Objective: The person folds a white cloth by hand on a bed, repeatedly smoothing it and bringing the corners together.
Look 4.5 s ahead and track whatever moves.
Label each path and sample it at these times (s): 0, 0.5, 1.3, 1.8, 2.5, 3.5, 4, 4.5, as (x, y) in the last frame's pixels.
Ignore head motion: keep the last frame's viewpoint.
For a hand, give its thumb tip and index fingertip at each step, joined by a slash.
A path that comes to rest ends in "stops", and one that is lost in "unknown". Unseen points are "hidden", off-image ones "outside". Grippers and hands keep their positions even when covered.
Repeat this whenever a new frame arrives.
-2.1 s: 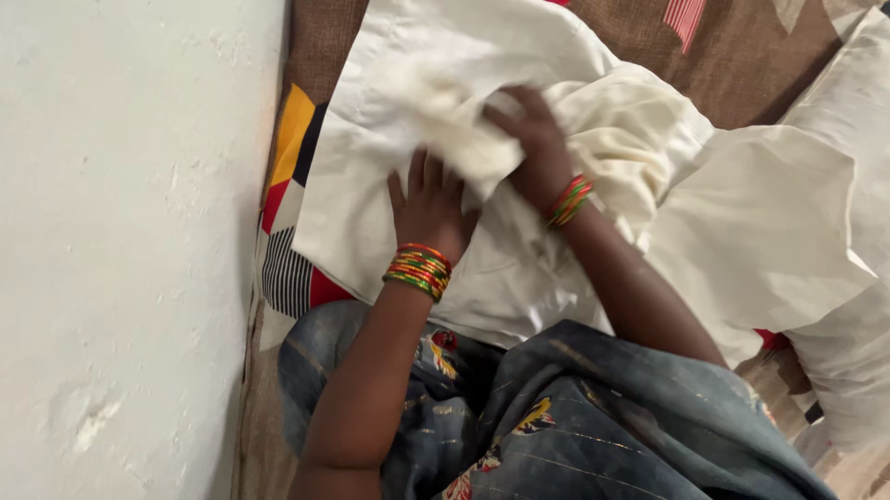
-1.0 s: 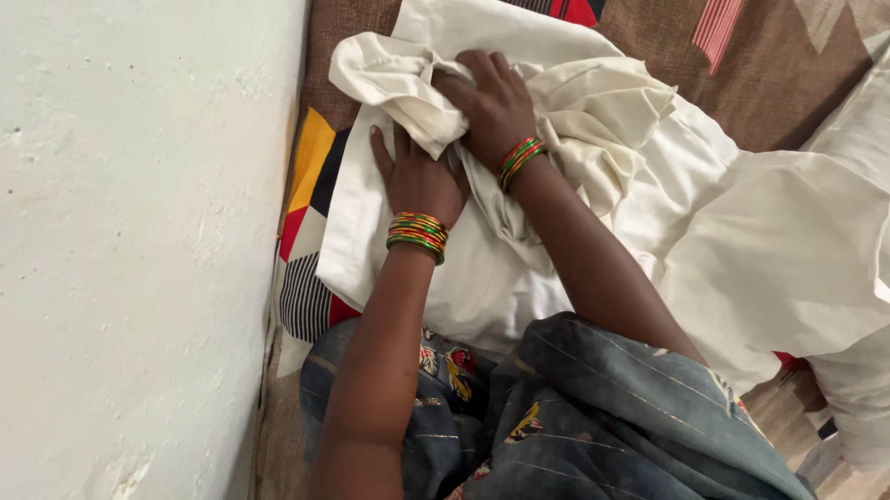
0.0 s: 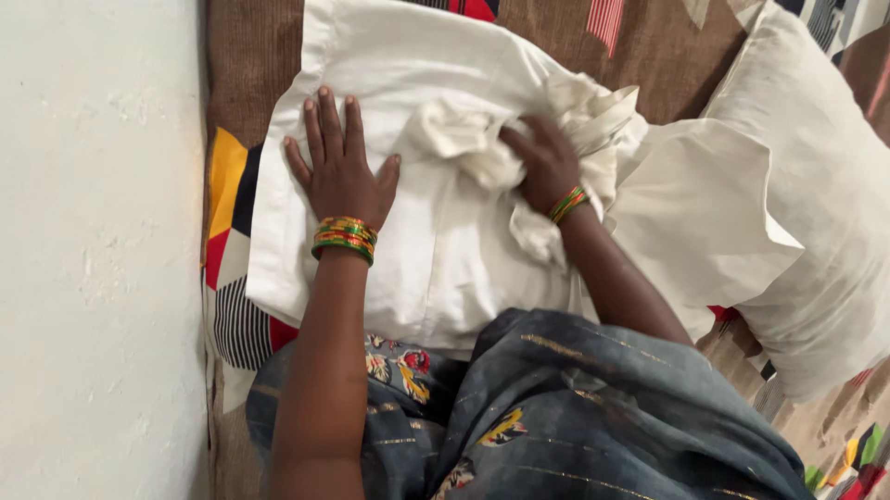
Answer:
white pillowcase cloth: (480, 222) (488, 221) (564, 158) (579, 141) (588, 102) (596, 103) (604, 121) (609, 117)
crumpled cream cloth: (549, 146) (556, 152) (675, 107) (578, 148) (543, 143) (527, 112) (511, 62) (504, 102)
left hand: (394, 158)/(347, 96) (357, 154)/(317, 100) (402, 153)/(356, 99) (466, 226)/(449, 183) (542, 274)/(517, 253) (508, 225)/(501, 187) (499, 237)/(488, 185) (466, 186)/(448, 156)
right hand: (514, 161)/(499, 133) (548, 147)/(548, 99) (667, 125)/(678, 86) (522, 212)/(508, 179) (484, 221)/(464, 214) (461, 161)/(442, 146) (414, 54)/(401, 22) (438, 134)/(418, 119)

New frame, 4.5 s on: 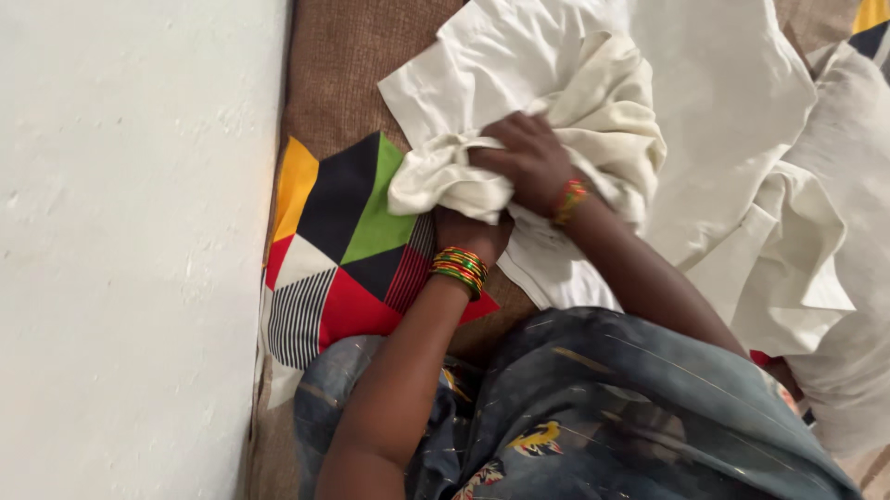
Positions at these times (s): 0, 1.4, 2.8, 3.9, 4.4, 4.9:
white pillowcase cloth: (665, 160) (659, 170) (614, 148) (640, 212) (644, 235) (641, 235)
crumpled cream cloth: (563, 139) (559, 98) (631, 221) (705, 299) outside (699, 340)
left hand: (511, 212)/(496, 181) (515, 212)/(506, 180) (507, 224)/(486, 161) (530, 299)/(554, 263) (524, 276)/(536, 264) (569, 296)/(559, 280)
right hand: (493, 163)/(476, 148) (506, 78)/(499, 36) (609, 258)/(603, 236) (678, 350)/(666, 328) outside (604, 375)/(590, 364)

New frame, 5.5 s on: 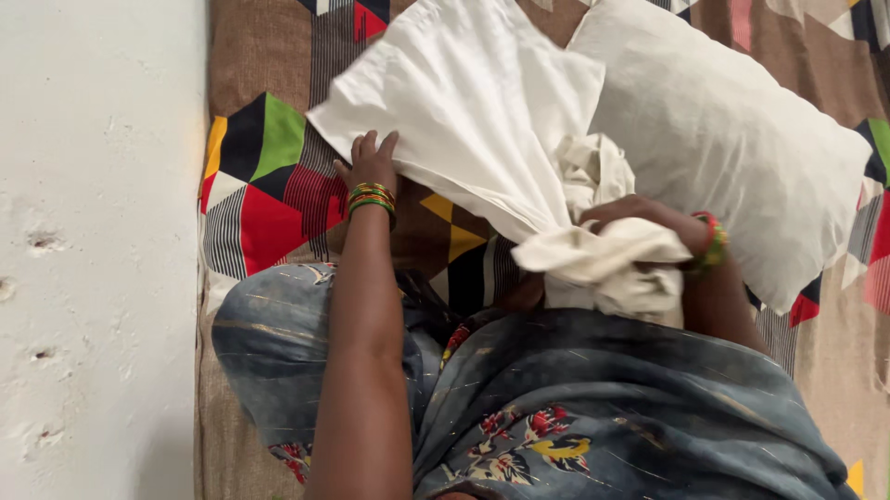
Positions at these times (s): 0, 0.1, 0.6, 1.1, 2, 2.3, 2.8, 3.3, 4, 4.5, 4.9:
white pillowcase cloth: (473, 118) (466, 117) (454, 17) (410, 156) (404, 157) (412, 156) (422, 155) (426, 170) (398, 184) (398, 172) (395, 176)
crumpled cream cloth: (605, 236) (618, 249) (623, 47) (595, 167) (669, 143) (677, 157) (720, 130) (698, 113) (584, 115) (586, 126) (559, 132)
left hand: (390, 161)/(393, 138) (380, 152)/(389, 135) (229, 5)/outside (314, 252)/(302, 237) (431, 262)/(436, 253) (539, 245)/(543, 240) (588, 226)/(597, 219) (605, 294)/(624, 268) (582, 281)/(594, 270) (526, 282)/(544, 253) (506, 265)/(525, 259)
right hand: (626, 260)/(597, 226) (644, 249)/(618, 232) (645, 31)/(660, 5) (579, 228)/(555, 227) (655, 153)/(656, 133) (623, 200)/(614, 177) (661, 145)/(659, 123) (718, 99)/(731, 84) (530, 134)/(530, 110) (535, 175)/(537, 155) (500, 173)/(488, 158)

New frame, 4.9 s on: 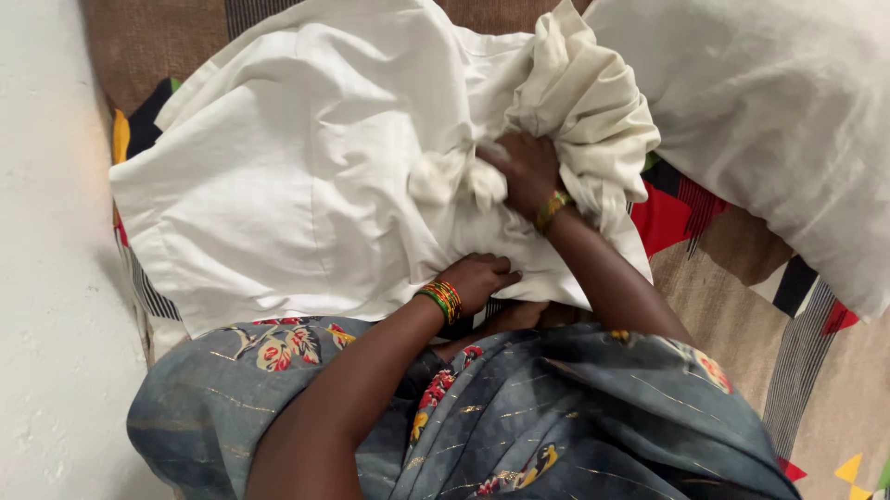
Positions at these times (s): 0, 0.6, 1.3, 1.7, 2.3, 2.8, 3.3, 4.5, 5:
white pillowcase cloth: (362, 174) (354, 171) (368, 171) (360, 174) (356, 177) (357, 174) (375, 182) (352, 182) (388, 181)
crumpled cream cloth: (570, 125) (561, 157) (589, 112) (587, 126) (590, 125) (540, 123) (570, 141) (523, 144) (533, 92)
left hand: (497, 283)/(519, 274) (535, 291)/(545, 276) (530, 290)/(548, 273) (522, 274)/(553, 254) (488, 305)/(532, 263) (460, 268)/(499, 256) (525, 318)/(561, 294) (446, 208)/(426, 154) (448, 192)/(399, 119)
right hand: (492, 176)/(476, 158) (509, 212)/(495, 193) (530, 149)/(525, 101) (542, 173)/(519, 147) (530, 163)/(535, 136) (463, 142)/(458, 119) (513, 178)/(507, 137) (458, 175)/(453, 145) (477, 62)/(496, 28)

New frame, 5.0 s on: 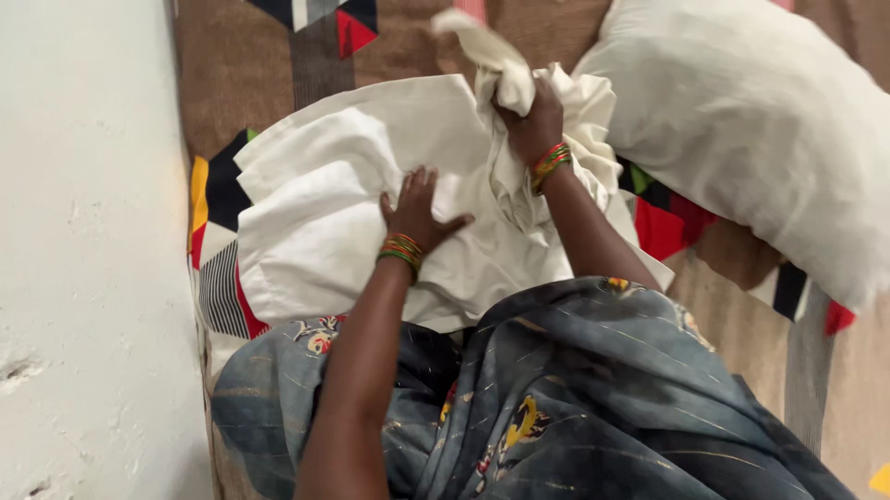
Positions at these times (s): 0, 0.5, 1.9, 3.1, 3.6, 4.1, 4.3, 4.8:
white pillowcase cloth: (424, 208) (469, 232) (475, 219) (457, 203) (459, 208) (467, 206) (456, 226) (455, 223)
crumpled cream cloth: (542, 132) (370, 114) (383, 173) (301, 154) (349, 195) (346, 178) (398, 183) (388, 172)
left hand: (476, 215)/(433, 158) (392, 155)/(371, 93) (424, 193)/(439, 172) (332, 168)/(329, 136) (398, 213)/(405, 187) (408, 201)/(401, 176) (455, 212)/(458, 182) (437, 175)/(444, 153)
right hand: (497, 111)/(511, 85) (444, 230)/(464, 179) (452, 260)/(442, 233) (451, 252)/(440, 224) (451, 255)/(447, 234) (458, 249)/(449, 225) (494, 241)/(495, 222) (492, 239)/(489, 214)

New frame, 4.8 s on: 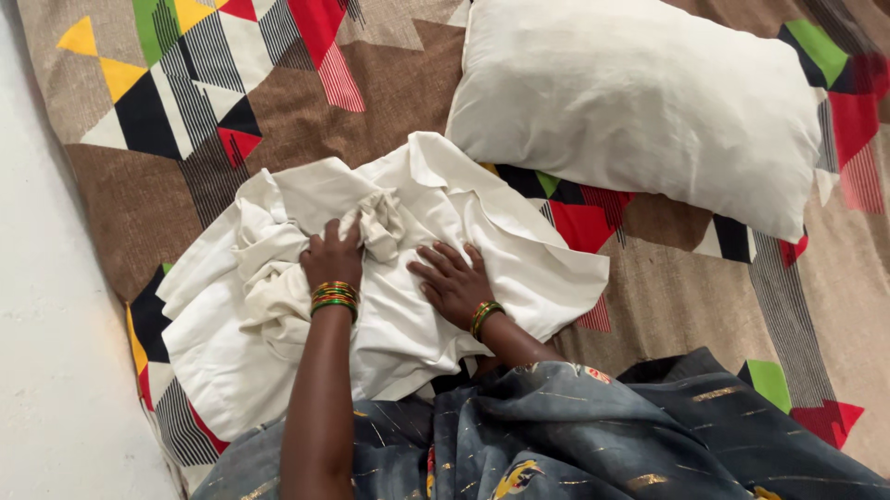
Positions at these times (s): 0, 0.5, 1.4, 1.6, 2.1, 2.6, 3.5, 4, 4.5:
white pillowcase cloth: (382, 285) (371, 287) (366, 294) (364, 295) (361, 287) (374, 287) (373, 287) (360, 290) (365, 279)
crumpled cream cloth: (306, 257) (379, 246) (395, 233) (386, 216) (364, 200) (394, 204) (418, 215) (438, 228) (355, 195)
left hand: (356, 242)/(354, 220) (438, 254)/(439, 226) (442, 240)/(444, 214) (432, 222)/(444, 198) (404, 180)/(394, 166) (444, 197)/(451, 177) (462, 203)/(471, 180) (495, 237)/(491, 212) (395, 170)/(402, 154)
right hand: (424, 287)/(412, 265) (429, 293)/(432, 271) (427, 290)/(425, 262) (425, 293)/(426, 274) (451, 274)/(440, 250) (475, 240)/(476, 220) (513, 242)/(521, 236) (515, 231)/(516, 220) (508, 243)/(518, 230)

